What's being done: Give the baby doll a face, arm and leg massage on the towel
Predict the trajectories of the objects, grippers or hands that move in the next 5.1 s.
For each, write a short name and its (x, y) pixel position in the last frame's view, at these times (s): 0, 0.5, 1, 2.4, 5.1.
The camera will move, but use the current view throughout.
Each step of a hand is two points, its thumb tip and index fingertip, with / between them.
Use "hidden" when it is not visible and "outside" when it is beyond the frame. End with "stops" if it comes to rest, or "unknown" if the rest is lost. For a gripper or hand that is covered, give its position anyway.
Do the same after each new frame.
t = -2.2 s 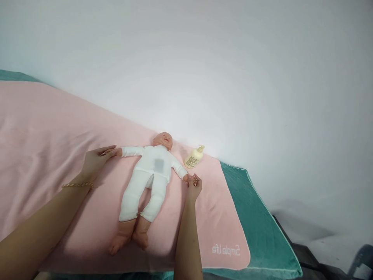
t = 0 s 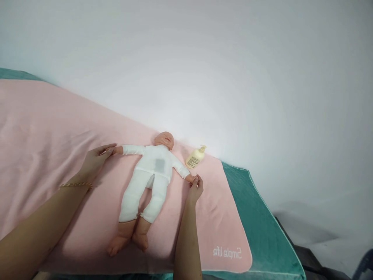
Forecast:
left hand: (115, 149)/(115, 145) (119, 151)/(116, 147) (115, 149)/(115, 146) (120, 151)/(116, 149) (126, 213)/(132, 200)
right hand: (197, 176)/(196, 174) (192, 175)/(194, 175) (196, 176)/(196, 174) (195, 175)/(193, 179) (191, 164)/(192, 163)

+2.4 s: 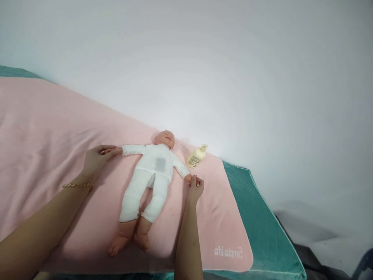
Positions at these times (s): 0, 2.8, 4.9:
left hand: (120, 150)/(117, 148) (127, 213)/(132, 199) (120, 208)/(125, 198)
right hand: (196, 174)/(194, 178) (192, 163)/(193, 162) (192, 166)/(193, 162)

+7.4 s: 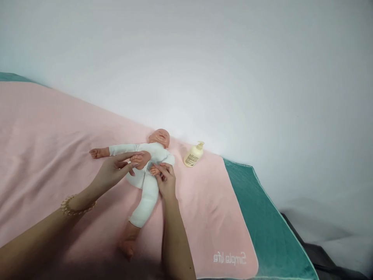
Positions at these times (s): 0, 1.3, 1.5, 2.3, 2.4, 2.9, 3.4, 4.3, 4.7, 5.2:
left hand: (139, 161)/(141, 155) (93, 236)/(103, 225) (107, 211)/(113, 199) (134, 170)/(136, 162) (130, 175)/(134, 166) (98, 236)/(114, 226) (96, 234)/(108, 223) (137, 172)/(139, 163) (109, 217)/(116, 203) (99, 248)/(110, 231)
right hand: (157, 173)/(155, 165) (195, 168)/(192, 167) (184, 166)/(188, 163) (163, 170)/(164, 162) (168, 168)/(171, 161) (193, 167)/(192, 169) (192, 169)/(191, 171) (160, 172)/(154, 164) (188, 167)/(192, 166) (195, 168)/(191, 177)

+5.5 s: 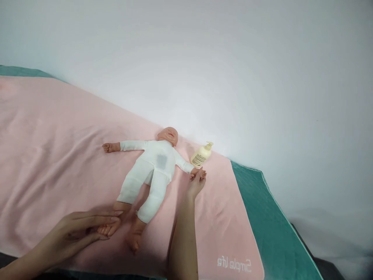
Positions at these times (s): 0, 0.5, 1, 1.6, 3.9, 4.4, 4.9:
left hand: (105, 229)/(117, 218) (142, 173)/(146, 164) (127, 191)/(134, 182) (103, 234)/(116, 224) (92, 227)/(103, 211) unknown
right hand: (201, 168)/(199, 171) (166, 169)/(160, 162) (187, 166)/(191, 162) (202, 168)/(198, 176) (188, 197)/(195, 190) (125, 246)/(143, 227) unknown

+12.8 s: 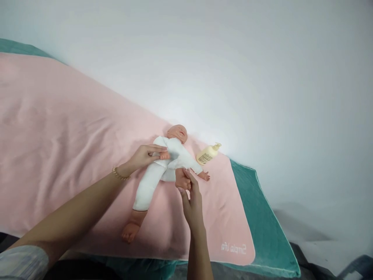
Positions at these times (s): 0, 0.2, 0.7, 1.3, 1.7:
left hand: (164, 155)/(166, 150) (156, 141)/(154, 135) (129, 132)/(130, 133) (163, 154)/(165, 148) (165, 158)/(169, 153)
right hand: (181, 185)/(185, 169) (179, 204)/(181, 187) (165, 237)/(167, 222) (188, 192)/(189, 177) (184, 181)/(187, 167)

